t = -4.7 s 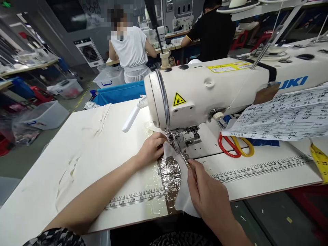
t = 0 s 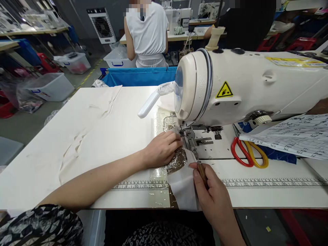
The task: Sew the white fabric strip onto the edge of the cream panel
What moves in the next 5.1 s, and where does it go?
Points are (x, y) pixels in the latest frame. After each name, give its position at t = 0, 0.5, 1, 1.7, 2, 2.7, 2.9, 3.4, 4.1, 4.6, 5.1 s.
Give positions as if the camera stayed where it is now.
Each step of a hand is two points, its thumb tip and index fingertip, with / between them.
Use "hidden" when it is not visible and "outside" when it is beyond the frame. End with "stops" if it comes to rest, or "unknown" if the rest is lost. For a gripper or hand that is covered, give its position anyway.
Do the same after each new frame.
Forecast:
wooden-handled awl: (199, 166) (198, 163) (185, 168) (194, 158) (194, 154) stops
sheer cream fabric panel: (187, 169) (185, 167) (173, 173) (180, 166) (180, 162) stops
left hand: (174, 147)/(183, 144) (177, 148)/(181, 141) (181, 141)/(179, 144) (182, 139)/(179, 141) (182, 139)/(180, 141) (181, 138)/(180, 139) (181, 138)/(178, 140) (182, 137)/(178, 139) (182, 138)/(179, 139) (181, 137)/(178, 139) (182, 141)/(184, 143)
right hand: (194, 169)/(189, 164) (194, 167)/(188, 165) (184, 174)/(176, 165) (199, 166)/(194, 157) (200, 162)/(193, 154) stops

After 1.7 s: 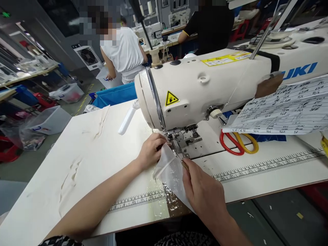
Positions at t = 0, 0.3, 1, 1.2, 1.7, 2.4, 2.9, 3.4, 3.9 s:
wooden-handled awl: (182, 161) (181, 157) (180, 156) (180, 156) (181, 156) (181, 156) (181, 156) (180, 157) (199, 195)
sheer cream fabric panel: (172, 171) (170, 168) (169, 168) (170, 168) (170, 166) (170, 166) (170, 167) (170, 169) (179, 183)
left hand: (169, 144)/(168, 147) (169, 144)/(169, 146) (168, 143)/(168, 144) (168, 143)/(166, 145) (169, 142)/(167, 144) (169, 143)/(168, 144) (168, 142)/(167, 144) (169, 146)/(173, 147) (169, 156)/(175, 149)
right hand: (187, 168)/(182, 159) (187, 163)/(182, 156) (185, 163)/(181, 155) (185, 163)/(181, 155) (186, 163)/(181, 155) (186, 163)/(182, 155) (186, 163)/(182, 156) (186, 162)/(182, 155) (204, 207)/(196, 193)

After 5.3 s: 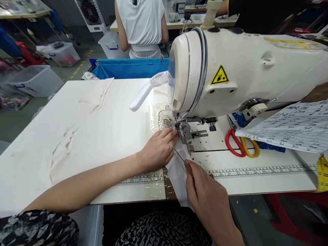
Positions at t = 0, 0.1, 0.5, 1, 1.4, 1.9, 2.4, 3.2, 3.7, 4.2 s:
wooden-handled awl: (185, 163) (185, 163) (184, 160) (182, 154) (187, 160) (195, 171) (216, 176) (216, 174) (183, 166) (178, 158)
sheer cream fabric panel: (177, 169) (177, 169) (177, 165) (175, 154) (171, 153) (177, 152) (171, 134) (166, 123) (165, 119) (164, 119)
left hand: (174, 147)/(180, 136) (174, 148)/(180, 137) (174, 153)/(180, 140) (174, 147)/(178, 137) (169, 137)/(175, 132) (176, 151)/(179, 140) (176, 153)/(179, 141) (176, 153)/(179, 140) (175, 145)/(175, 139) (174, 143)/(175, 139)
right hand: (192, 172)/(185, 163) (192, 171)/(185, 162) (191, 166)/(183, 158) (187, 159)/(182, 154) (184, 163)/(180, 157) (195, 178)/(190, 169) (210, 181)/(206, 178) (210, 180)/(213, 166) (177, 162)/(174, 157) (175, 158)/(174, 153)

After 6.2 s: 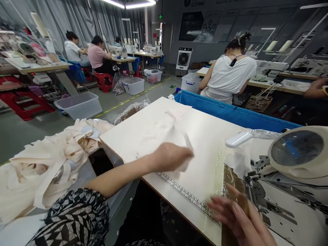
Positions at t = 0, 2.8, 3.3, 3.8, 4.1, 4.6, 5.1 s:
sheer cream fabric panel: (184, 145) outside outside outside (267, 242) (257, 232) (252, 227)
left hand: (184, 156)/(186, 155) (247, 205)/(247, 195) (248, 206)/(249, 196) (248, 205)/(250, 197) (249, 202)/(248, 192) (244, 199)/(246, 191) (242, 194)/(248, 186)

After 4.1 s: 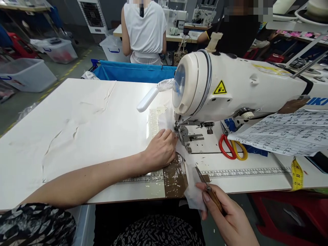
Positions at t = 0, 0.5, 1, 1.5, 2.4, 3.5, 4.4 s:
wooden-handled awl: (210, 191) (197, 197) (194, 194) (196, 189) (210, 195) (187, 148) (186, 148)
sheer cream fabric panel: (189, 167) (181, 167) (179, 165) (179, 164) (186, 177) (181, 161) (181, 161)
left hand: (177, 147)/(176, 139) (173, 148)/(175, 139) (173, 144)/(176, 134) (174, 149)/(177, 138) (176, 134)/(175, 138) stops
right hand: (204, 193)/(195, 185) (190, 197)/(182, 192) (190, 195)/(181, 188) (192, 190)/(184, 185) (198, 200)/(187, 189) (192, 152)/(185, 147) (190, 153)/(186, 146)

